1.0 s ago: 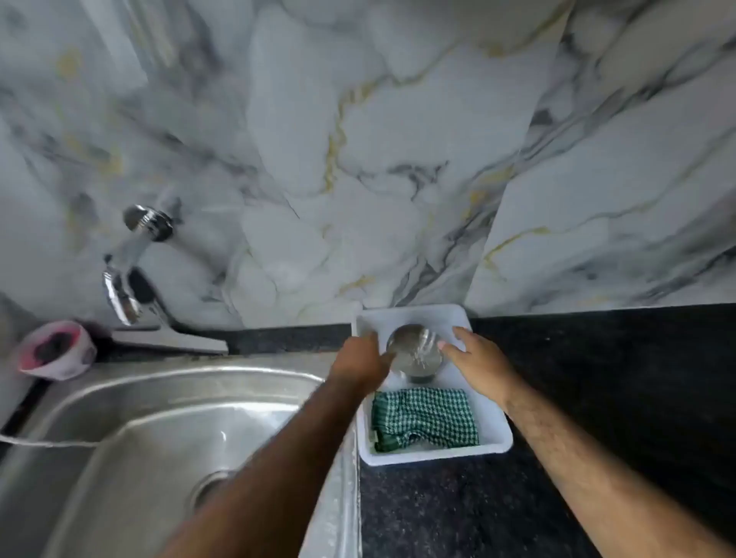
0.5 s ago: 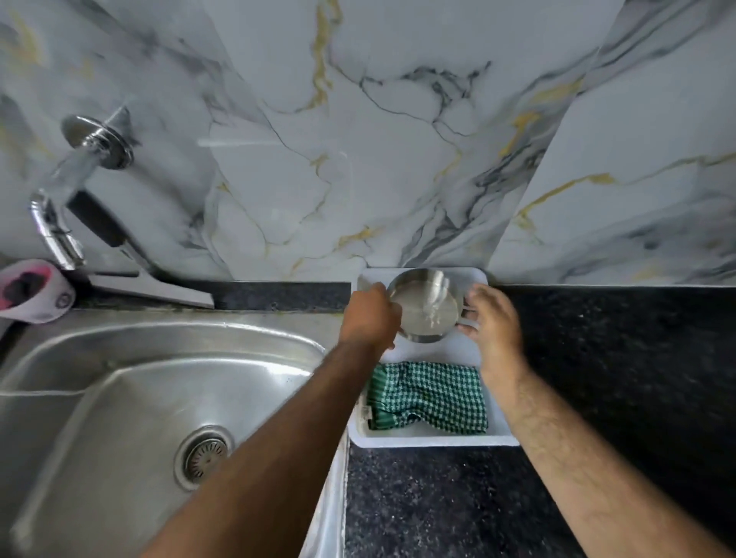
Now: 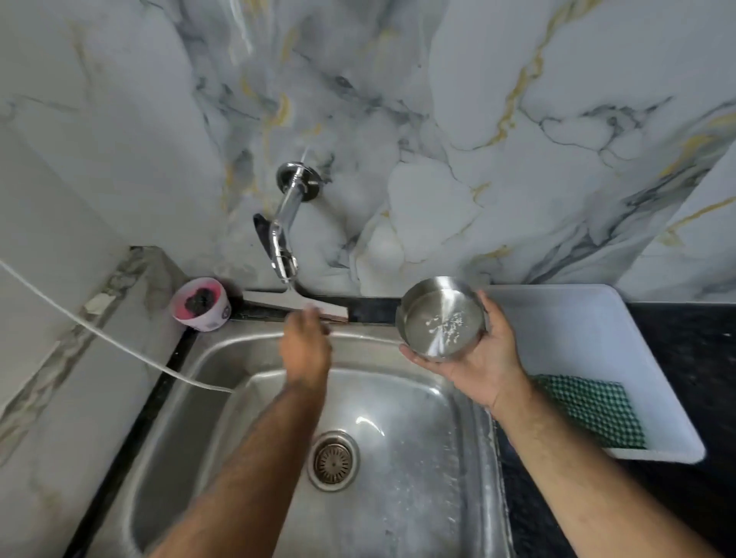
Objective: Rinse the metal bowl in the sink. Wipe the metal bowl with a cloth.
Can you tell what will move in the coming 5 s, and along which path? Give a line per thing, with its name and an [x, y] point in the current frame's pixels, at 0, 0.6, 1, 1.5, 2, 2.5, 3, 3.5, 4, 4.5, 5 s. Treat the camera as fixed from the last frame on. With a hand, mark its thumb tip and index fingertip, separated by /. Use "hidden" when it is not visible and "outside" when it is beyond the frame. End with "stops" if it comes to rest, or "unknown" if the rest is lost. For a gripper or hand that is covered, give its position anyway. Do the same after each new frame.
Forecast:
small steel bowl: [440, 318] [323, 307] [300, 304] [287, 306] [297, 337] [331, 365] [613, 308] [690, 312] [481, 310] [378, 305] [370, 299]
green checkered cloth: [592, 410] [592, 410] [592, 410] [592, 410] [592, 410] [592, 410] [591, 414] [557, 379] [450, 322] [379, 316] [373, 329]
left hand: [307, 304]/[321, 318] [294, 249]/[279, 258] [298, 250]/[279, 261] [304, 249]/[280, 268] [305, 243]/[284, 259] [302, 246]/[282, 262] [575, 404]/[581, 387] [576, 365]/[568, 342] [444, 304]/[447, 286] [353, 296]/[360, 285] [342, 305]/[351, 296]
right hand: [467, 290]/[427, 298] [342, 279]/[310, 294] [325, 272]/[274, 295] [308, 274]/[260, 285] [290, 312]/[289, 306] [308, 374]/[326, 334] [664, 289]/[581, 290] outside/[671, 283] [475, 274]/[453, 267] [376, 266]/[356, 269] [369, 262]/[354, 264]

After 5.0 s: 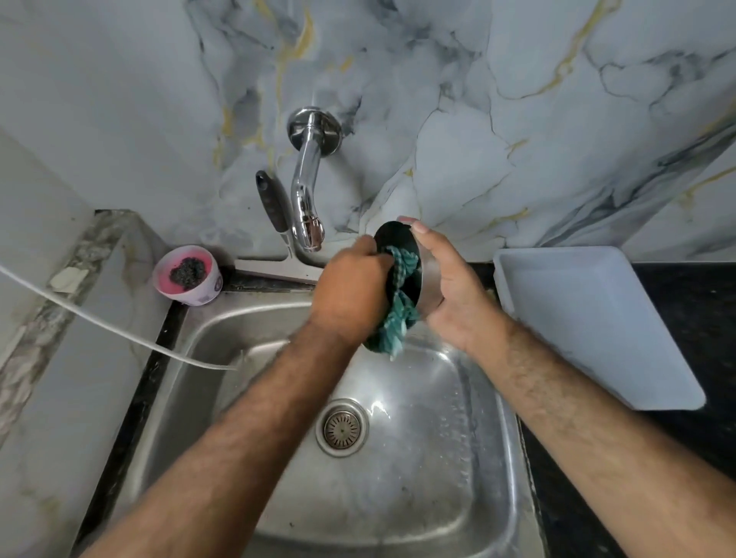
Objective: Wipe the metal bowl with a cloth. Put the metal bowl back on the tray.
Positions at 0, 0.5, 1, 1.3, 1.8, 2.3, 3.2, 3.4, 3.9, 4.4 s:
small steel bowl: [412, 269] [451, 266] [439, 279] [453, 283] [386, 276] [438, 318] [455, 285] [466, 282] [557, 274] [561, 292]
green checkered cloth: [397, 299] [415, 335] [394, 257] [430, 223] [479, 269] [399, 300] [423, 299] [424, 338] [432, 297] [450, 313]
left hand: [374, 276]/[380, 265] [413, 294]/[429, 292] [392, 237]/[408, 241] [423, 227]/[419, 231] [464, 282]/[467, 238] [392, 268]/[426, 273] [421, 286]/[420, 279] [467, 313]/[473, 314] [451, 277]/[441, 269] [456, 306]/[428, 294]
right hand: [411, 228]/[392, 230] [463, 226]/[435, 239] [489, 238]/[464, 249] [463, 227]/[467, 282] [443, 282]/[422, 279] [470, 259]/[441, 277] [456, 237]/[430, 255] [472, 246]/[432, 261] [579, 263]/[562, 265] [581, 291]/[573, 298]

